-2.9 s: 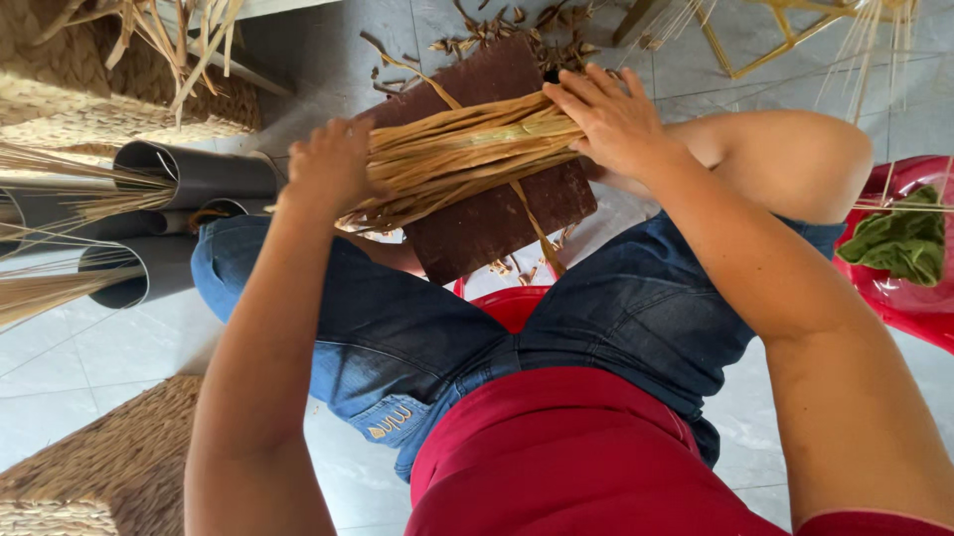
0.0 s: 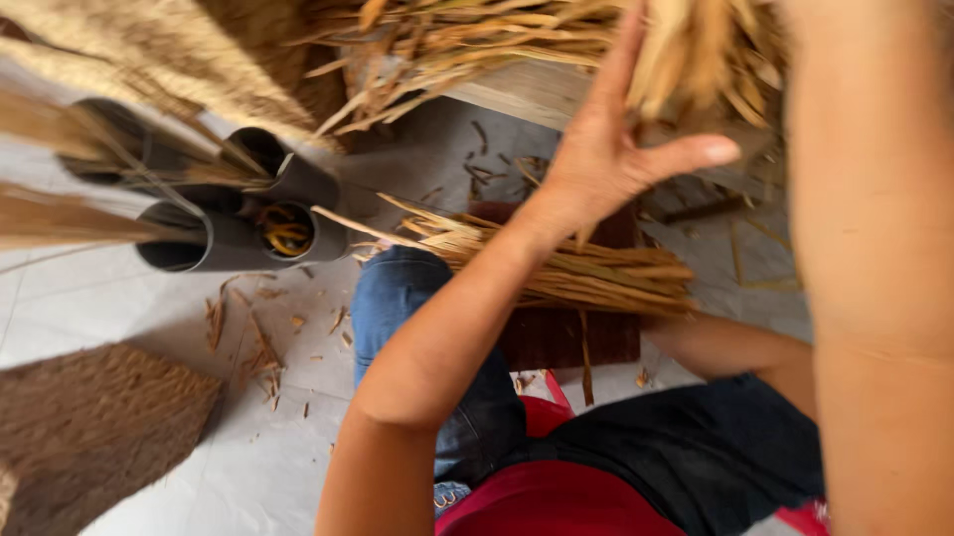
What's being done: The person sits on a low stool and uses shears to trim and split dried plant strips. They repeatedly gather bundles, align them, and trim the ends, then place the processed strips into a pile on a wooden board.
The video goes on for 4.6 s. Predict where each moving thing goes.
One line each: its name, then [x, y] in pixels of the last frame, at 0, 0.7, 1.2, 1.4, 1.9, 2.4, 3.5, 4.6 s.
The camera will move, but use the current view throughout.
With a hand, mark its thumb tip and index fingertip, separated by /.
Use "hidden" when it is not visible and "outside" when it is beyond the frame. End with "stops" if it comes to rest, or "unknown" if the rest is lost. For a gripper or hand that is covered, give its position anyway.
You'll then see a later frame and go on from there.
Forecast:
bunch of dried plant strips: hidden [623, 289] [682, 393] [666, 414] [633, 454] [640, 472] [630, 489] [570, 471]
left hand: [710, 154]/[648, 25] [587, 250]/[623, 229] outside/[650, 514] outside/[668, 515] [596, 451]/[602, 439] outside/[633, 475] [564, 417]/[579, 383] [529, 420]/[530, 358]

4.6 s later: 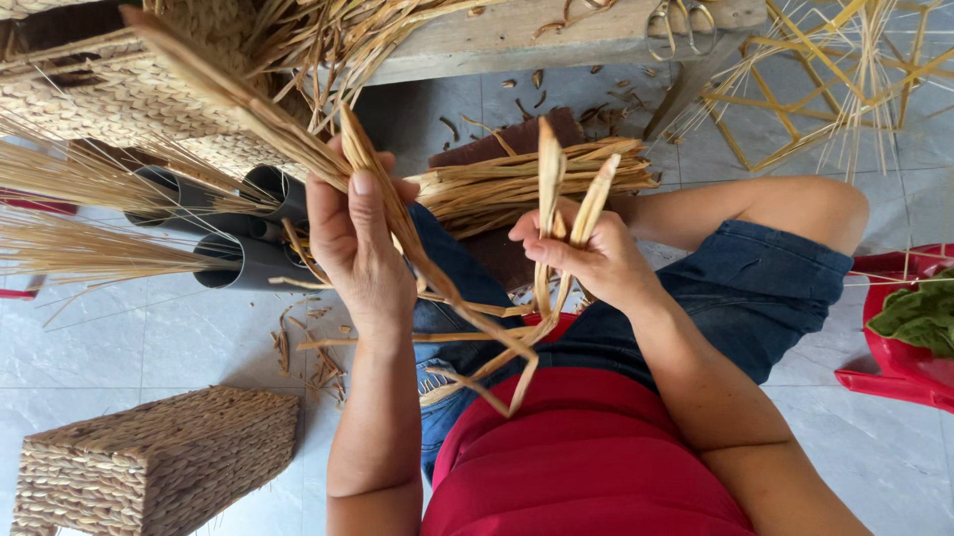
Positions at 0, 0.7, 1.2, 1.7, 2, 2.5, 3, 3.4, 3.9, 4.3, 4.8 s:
bunch of dried plant strips: [470, 261] [497, 255] [533, 257] [527, 258] [533, 259] [550, 259] [567, 261] [536, 170] [535, 175] [533, 184] hidden
left hand: [372, 182]/[370, 149] [496, 214]/[494, 179] [539, 240]/[543, 204] [524, 231]/[519, 179] [526, 231]/[526, 175] [538, 248]/[539, 215] [589, 297]/[580, 245] [400, 219]/[391, 200] [489, 210]/[473, 148] [549, 232]/[559, 151] [549, 220]/[549, 166]
right hand: [527, 252]/[518, 236] [530, 255]/[523, 236] [553, 221]/[545, 180] [543, 239]/[529, 185] [534, 239]/[515, 233] [580, 194]/[553, 176] [583, 197]/[570, 186] [718, 105]/[710, 99] [609, 146]/[611, 146] [636, 153]/[665, 134] [574, 219]/[554, 152]

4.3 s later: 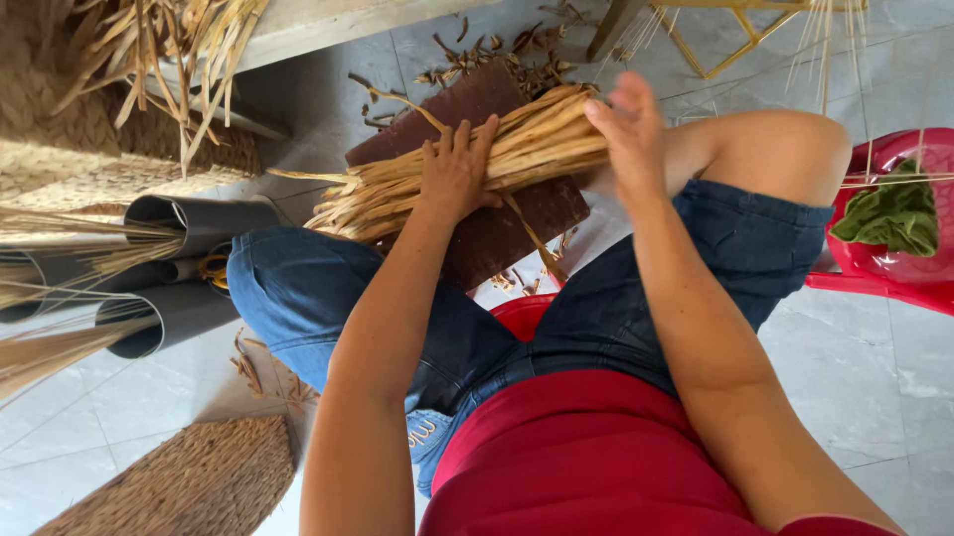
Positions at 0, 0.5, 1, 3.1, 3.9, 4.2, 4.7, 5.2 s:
bunch of dried plant strips: hidden hidden hidden hidden [481, 296] [478, 303] [474, 296] [473, 327]
left hand: [498, 207]/[491, 113] [495, 192]/[483, 131] [497, 141]/[467, 88] unknown
right hand: [582, 109]/[612, 76] [523, 187]/[485, 115] [523, 192]/[489, 122] [483, 201]/[466, 99] [470, 341]/[439, 302] [472, 351]/[454, 304] [497, 299]/[513, 264] [606, 255]/[599, 214]

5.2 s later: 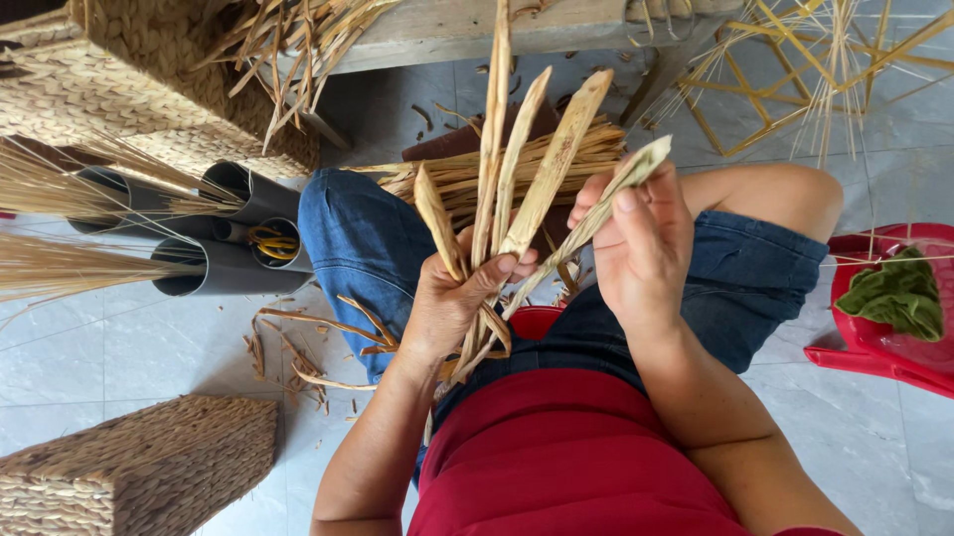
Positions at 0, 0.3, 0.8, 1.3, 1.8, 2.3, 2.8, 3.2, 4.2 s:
bunch of dried plant strips: [499, 261] [521, 261] [531, 272] [541, 271] [528, 278] [528, 280] [541, 274] [541, 276] [482, 196]
left hand: [511, 263]/[518, 228] [522, 282]/[534, 256] [527, 285]/[542, 278] [492, 258]/[516, 229] [478, 211]/[508, 166] [499, 245]/[496, 188] [491, 223]/[496, 178] [558, 279]/[527, 187] [486, 234]/[487, 184]
right hand: [616, 200]/[615, 169] [608, 196]/[593, 158] [585, 199]/[577, 186] [633, 169]/[620, 159] [512, 260]/[515, 239] [512, 253]/[515, 233] [527, 234]/[522, 222] [523, 245]/[521, 229] [550, 166]/[562, 144]

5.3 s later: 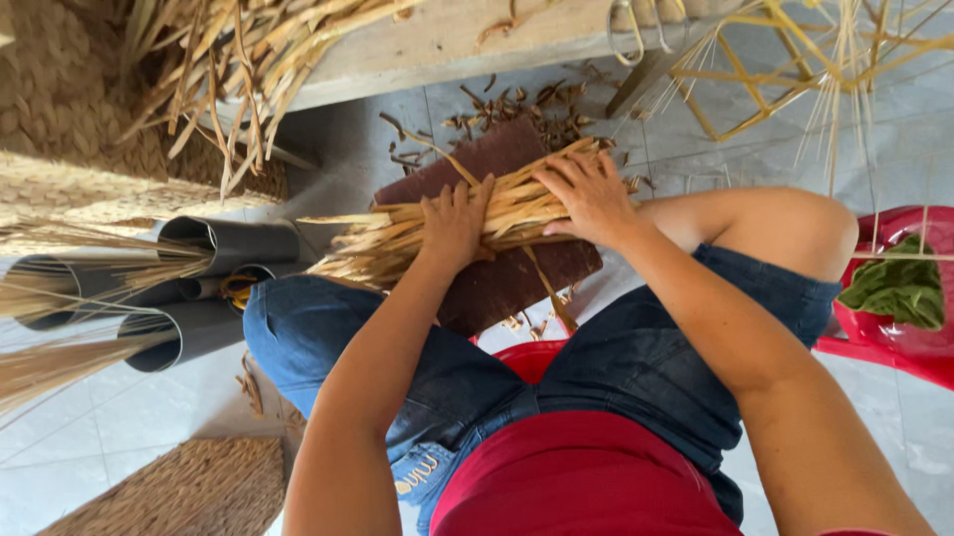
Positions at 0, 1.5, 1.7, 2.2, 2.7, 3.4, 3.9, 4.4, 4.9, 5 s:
bunch of dried plant strips: hidden hidden hidden hidden hidden [510, 89] [542, 185] [534, 204] stops
left hand: [492, 261]/[489, 170] [496, 178]/[479, 109] [497, 177]/[479, 109] [499, 158]/[493, 99] [444, 103]/[266, 10] [509, 172]/[480, 119] [562, 259]/[546, 201] [550, 256]/[547, 212] [551, 273]/[558, 219] [550, 273]/[556, 219]

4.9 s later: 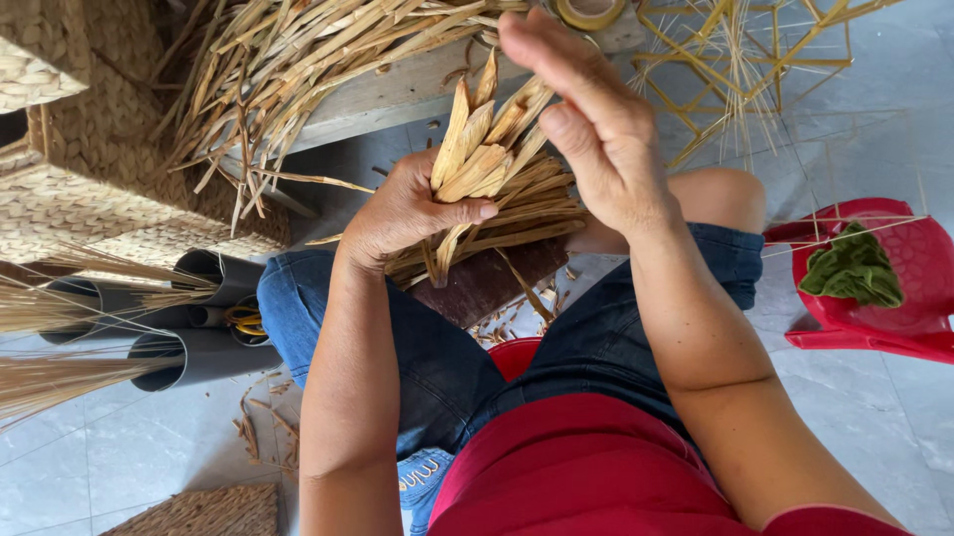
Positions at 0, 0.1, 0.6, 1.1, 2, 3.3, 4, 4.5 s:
bunch of dried plant strips: [473, 156] [470, 156] [464, 158] [471, 168] [459, 166] [415, 142] [457, 123] [402, 128]
left hand: [491, 212]/[494, 174] [491, 212]/[493, 174] [488, 210]/[489, 171] [496, 223]/[496, 170] [485, 220]/[487, 172] [464, 181]/[461, 151] [477, 155]/[473, 100] [334, 163]/[322, 143]
right hand: [549, 113]/[528, 48] [529, 116]/[507, 65] [530, 137]/[508, 64] [506, 126]/[466, 83] [498, 156]/[513, 145] [532, 175]/[607, 39] [489, 142]/[422, 107] [555, 121]/[570, 102]

